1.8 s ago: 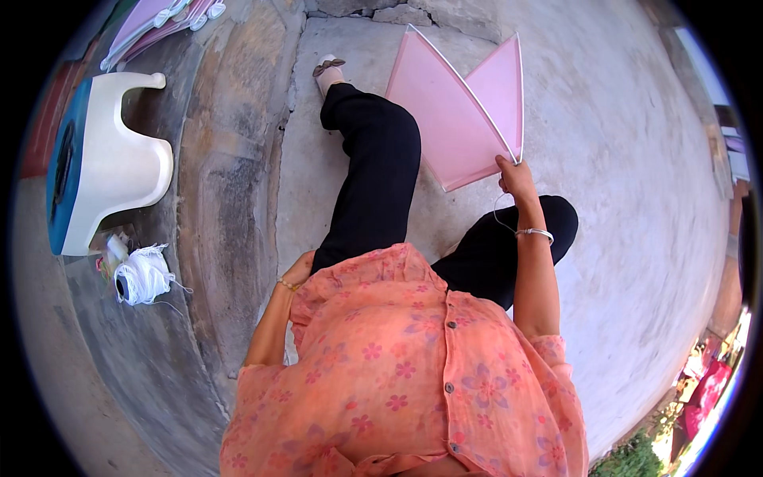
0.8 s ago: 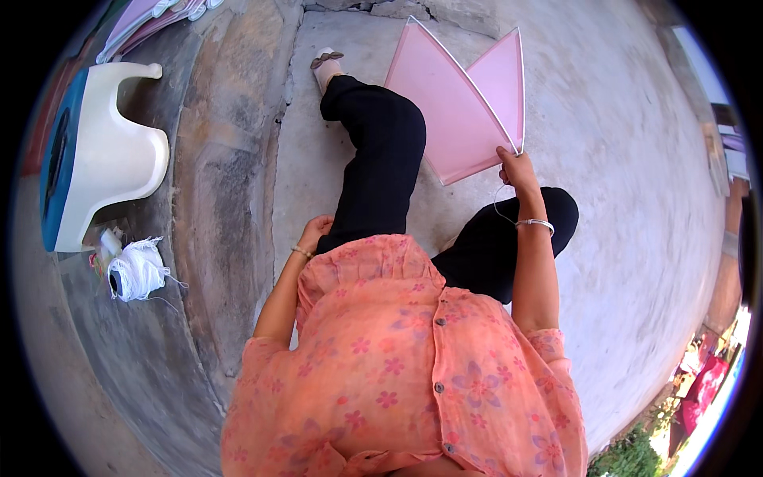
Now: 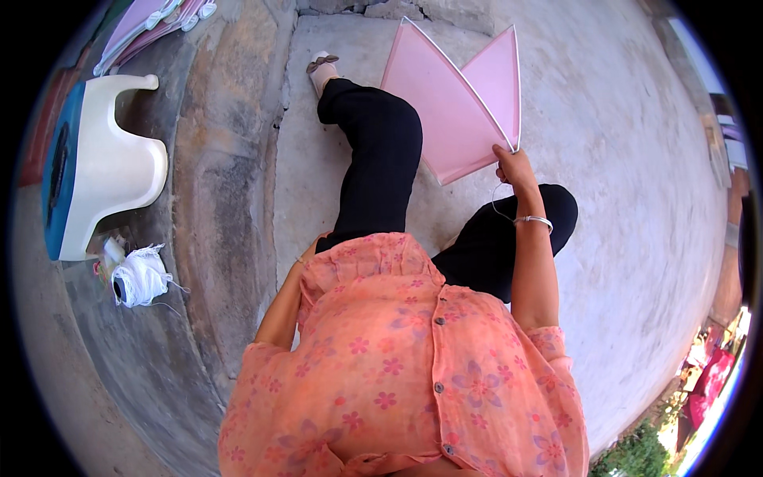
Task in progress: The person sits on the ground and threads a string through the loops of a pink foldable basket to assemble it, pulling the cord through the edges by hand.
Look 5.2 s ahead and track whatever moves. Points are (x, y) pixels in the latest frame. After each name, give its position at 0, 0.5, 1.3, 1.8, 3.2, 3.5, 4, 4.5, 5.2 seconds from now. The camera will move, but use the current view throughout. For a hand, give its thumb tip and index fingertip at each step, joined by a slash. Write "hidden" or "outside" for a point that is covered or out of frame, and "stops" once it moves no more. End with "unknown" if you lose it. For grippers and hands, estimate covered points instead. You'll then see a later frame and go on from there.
pink fabric basket panels with white frame: (454, 110) (451, 106) (456, 109) (490, 97) (535, 133) (539, 134) (537, 140) (519, 105) (413, 19)
white string with needle: (494, 203) (492, 199) (496, 202) (527, 226) (548, 221) (556, 210) (550, 205) (591, 167) (547, 118)
left hand: (332, 238)/(340, 235) (334, 234)/(339, 229) (335, 243)/(340, 239) (287, 200)/(291, 195) (532, 109)/(556, 102) (540, 110)/(568, 107) (573, 117)/(578, 108) (560, 68)/(560, 59) outside
right hand: (493, 144)/(498, 153) (491, 142)/(496, 149) (493, 145)/(497, 152) (531, 110)/(532, 123) (581, 161)/(565, 152) (582, 140)/(568, 148) (585, 153)/(575, 147) (606, 248)/(604, 239) (613, 310)/(610, 307)

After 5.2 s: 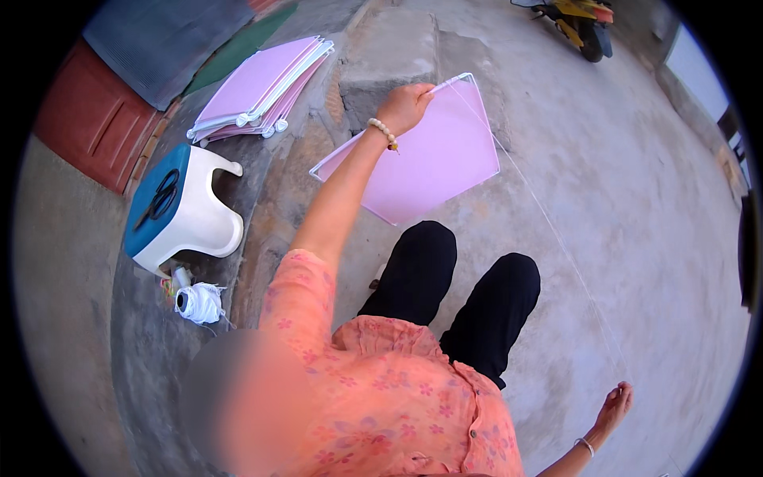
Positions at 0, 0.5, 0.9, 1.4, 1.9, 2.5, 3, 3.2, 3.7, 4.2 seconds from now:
pink fabric basket panels with white frame: (420, 153) (426, 165) (466, 198) (469, 208) (468, 208) (468, 208) (467, 207) (470, 210) (469, 235) (470, 234)
white string with needle: (548, 221) (564, 241) (519, 246) (515, 190) (514, 179) (514, 179) (512, 180) (516, 182) (500, 310) (510, 305)
left hand: (434, 96)/(433, 90) (433, 111)/(430, 108) (475, 160)/(472, 156) (490, 171)/(485, 164) (491, 169)/(486, 163) (493, 172)/(489, 167) (492, 173)/(489, 168) (494, 178)/(491, 172) (495, 285)/(504, 274) (495, 296)/(501, 287)
right hand: (626, 389)/(622, 386) (661, 393)/(658, 393) (552, 249)/(550, 256) (510, 209)/(505, 208) (510, 192)/(505, 188) (509, 192)/(505, 187) (508, 193)/(504, 185) (511, 198)/(507, 186) (515, 296)/(512, 289) (512, 300)/(505, 302)

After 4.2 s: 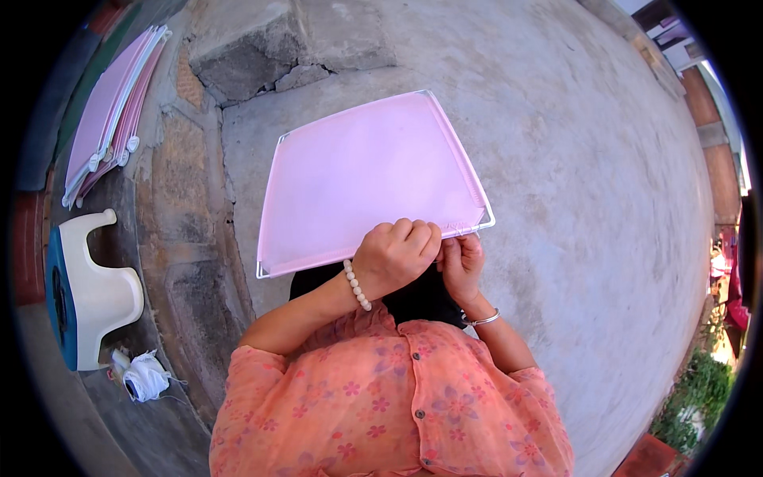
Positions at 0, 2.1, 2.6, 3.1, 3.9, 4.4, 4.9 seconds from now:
pink fabric basket panels with white frame: (370, 179) (367, 192) (413, 183) (388, 179) (384, 178) (344, 192) (371, 181)
white string with needle: (446, 242) hidden (460, 177) (447, 143) (444, 141) (436, 196) (438, 241)
left hand: (424, 242)/(428, 230) (424, 222)/(422, 221) (432, 168)/(425, 158) (424, 140)/(418, 132) (419, 140)/(413, 132) (423, 190)/(422, 189) (431, 226)/(434, 215)

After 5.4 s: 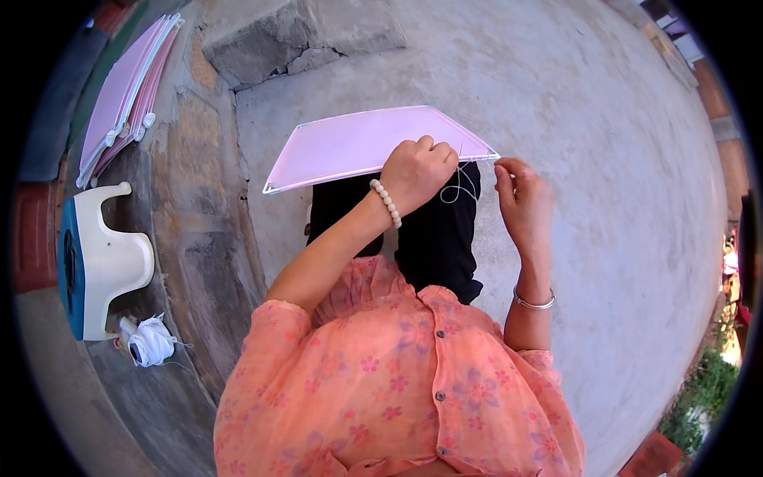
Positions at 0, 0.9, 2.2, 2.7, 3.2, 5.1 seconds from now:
pink fabric basket panels with white frame: (373, 143) (377, 145) (362, 144) (355, 146) (365, 145) (436, 128)
white string with needle: (457, 188) (460, 185) hidden hidden (462, 234) (617, 357)
left hand: (443, 165)/(442, 162) (443, 151)/(443, 151) (443, 155)/(438, 153) (438, 155)/(433, 153) (442, 151)/(439, 148) (436, 98)/(427, 97)
right hand: (494, 169)/(492, 168) (450, 66)/(451, 70) unknown

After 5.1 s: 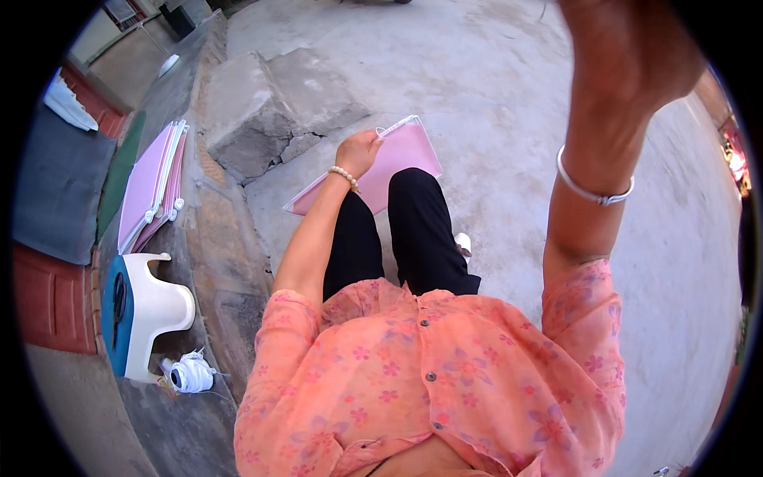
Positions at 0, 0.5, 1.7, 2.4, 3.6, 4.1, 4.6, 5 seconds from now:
pink fabric basket panels with white frame: (389, 162) (370, 159) (350, 180) (349, 187) (375, 180) (386, 160) (353, 149) (341, 161)
white string with needle: (381, 131) (393, 201) (396, 206) (406, 204) hidden hidden (599, 173) (399, 200)
left hand: (379, 140)/(374, 142) (370, 124)/(366, 124) (394, 153)/(394, 152) (404, 172)/(396, 171) (386, 152)/(379, 154) (368, 153)/(366, 147) (346, 110)/(341, 110) (340, 126)/(337, 127)

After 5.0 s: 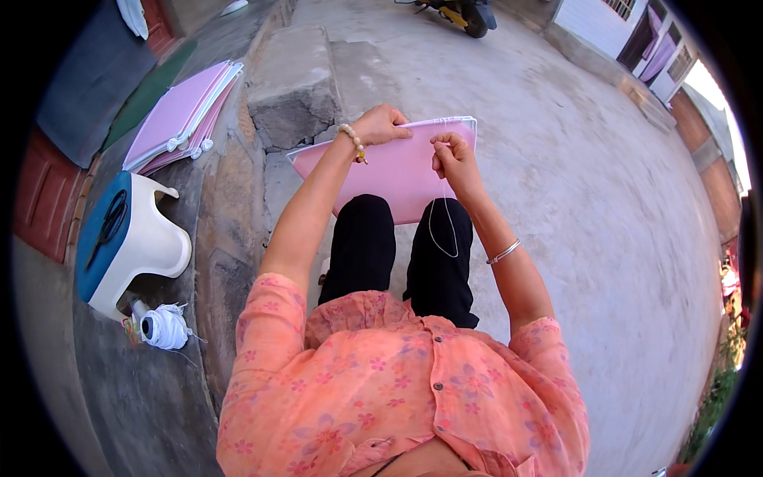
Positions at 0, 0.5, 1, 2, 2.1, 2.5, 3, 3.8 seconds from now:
pink fabric basket panels with white frame: (396, 169) (392, 168) (391, 169) (401, 175) (398, 173) (398, 189) (406, 190) (386, 195)
white string with needle: (441, 227) (440, 227) (438, 229) (435, 231) (436, 232) (433, 228) (433, 229) (446, 243)
left hand: (409, 136)/(404, 136) (405, 136)/(402, 137) (403, 136)/(401, 139) (409, 160)/(405, 157) (410, 166)/(405, 162) (412, 190)/(429, 213) (421, 187)/(427, 196) (426, 214)/(435, 218)

